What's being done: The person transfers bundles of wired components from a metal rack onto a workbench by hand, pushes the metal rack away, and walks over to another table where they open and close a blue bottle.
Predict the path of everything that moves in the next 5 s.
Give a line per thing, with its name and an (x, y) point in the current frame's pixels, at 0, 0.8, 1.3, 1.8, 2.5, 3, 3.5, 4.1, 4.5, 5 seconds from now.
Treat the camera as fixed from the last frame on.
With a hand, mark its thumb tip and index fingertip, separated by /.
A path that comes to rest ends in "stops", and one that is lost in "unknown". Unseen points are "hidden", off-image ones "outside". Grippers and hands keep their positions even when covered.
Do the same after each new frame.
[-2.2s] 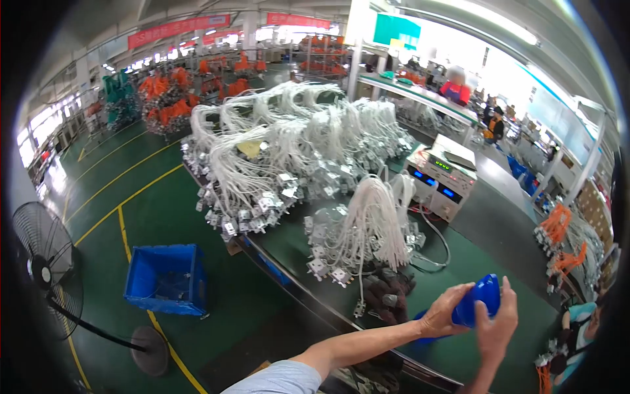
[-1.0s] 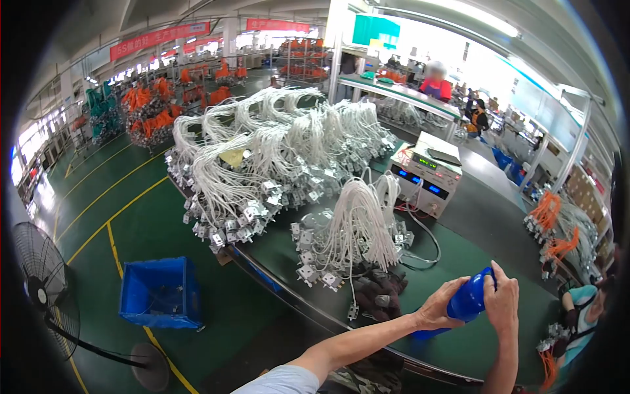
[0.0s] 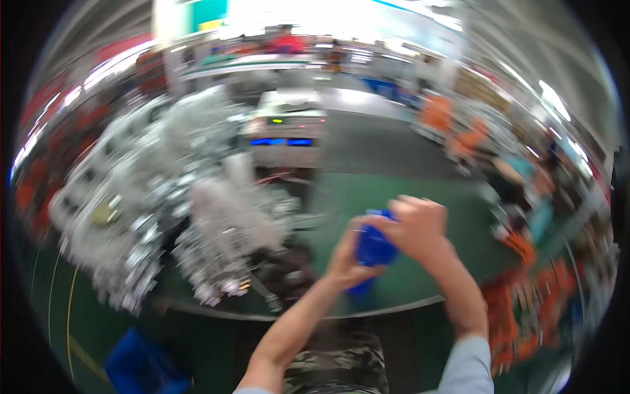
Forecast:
translucent blue plastic bottle: (368, 259) (375, 271) (385, 265) (377, 283) (368, 257) (369, 249) (389, 249) (403, 248) (386, 257) (383, 256)
blue plastic bottle cap: (382, 230) (388, 235) (398, 240) (395, 235) (390, 226) (381, 215) (413, 210) (412, 221) (410, 224) (416, 227)
left hand: (384, 268)/(371, 223) (384, 258)/(361, 225) (391, 254)/(371, 230) (386, 259)/(367, 229) (399, 256)/(370, 224) (384, 257)/(367, 213) (394, 224)/(379, 222) (403, 250)/(395, 212) (386, 260)/(382, 225) (393, 257)/(387, 215)
right hand: (372, 220)/(399, 220) (362, 208)/(374, 199) (381, 208)/(396, 194) (384, 206)/(390, 210) (382, 209)/(391, 207) (382, 225)/(400, 219) (405, 226)/(416, 187) (409, 221)/(403, 205) (402, 228)/(405, 220) (391, 216)/(394, 205)

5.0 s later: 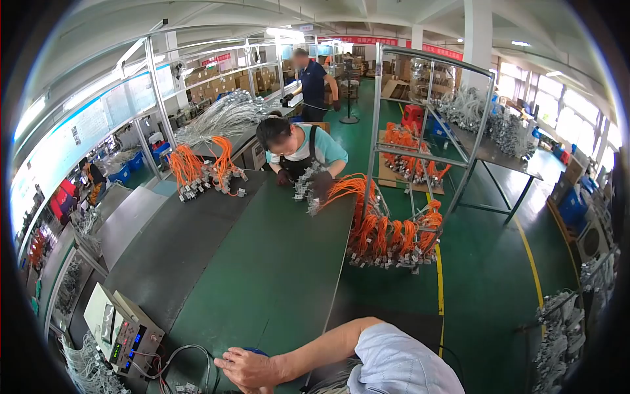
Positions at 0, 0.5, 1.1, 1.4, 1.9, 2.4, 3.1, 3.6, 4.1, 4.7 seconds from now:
translucent blue plastic bottle: (264, 375) (262, 377) (252, 385) (262, 381) (256, 384) (256, 380) (247, 373) (245, 376) stops
blue plastic bottle cap: (253, 359) (235, 372) (234, 375) (232, 381) (236, 380) (233, 381) (235, 357) (236, 363) (229, 374) (231, 379)
right hand: (235, 376)/(227, 367) (249, 384)/(216, 365) (245, 388)/(217, 369) (253, 393)/(217, 378) (236, 384)/(236, 369) (258, 382)/(220, 380) (232, 359)/(243, 347) (234, 367)/(238, 353) (230, 369)/(209, 356) (243, 372)/(206, 361)

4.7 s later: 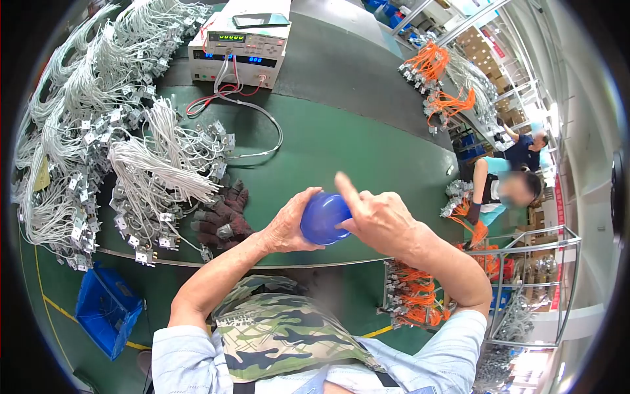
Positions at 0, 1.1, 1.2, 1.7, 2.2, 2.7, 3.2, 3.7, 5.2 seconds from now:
translucent blue plastic bottle: (311, 222) (323, 201) (323, 199) (323, 191) (315, 187) (314, 199) (310, 203) (309, 204) (313, 216)
blue plastic bottle cap: (330, 217) (372, 190) (376, 190) (380, 184) (363, 175) (373, 163) (343, 191) (338, 196) (334, 205)
left hand: (320, 246)/(318, 188) (351, 218)/(355, 170) (354, 220)/(357, 170) (355, 213)/(355, 162) (342, 204)/(345, 153) (332, 222)/(327, 167) (330, 228)/(329, 173) (328, 227)/(330, 176) (333, 234)/(328, 183)
right hand: (348, 228)/(346, 179) (377, 167)/(379, 174) (381, 165)/(382, 173) (387, 162)/(383, 173) (373, 154)/(375, 153) (381, 148)/(387, 139) (348, 190)/(346, 176) (340, 195)/(336, 177) (321, 215)/(339, 181)

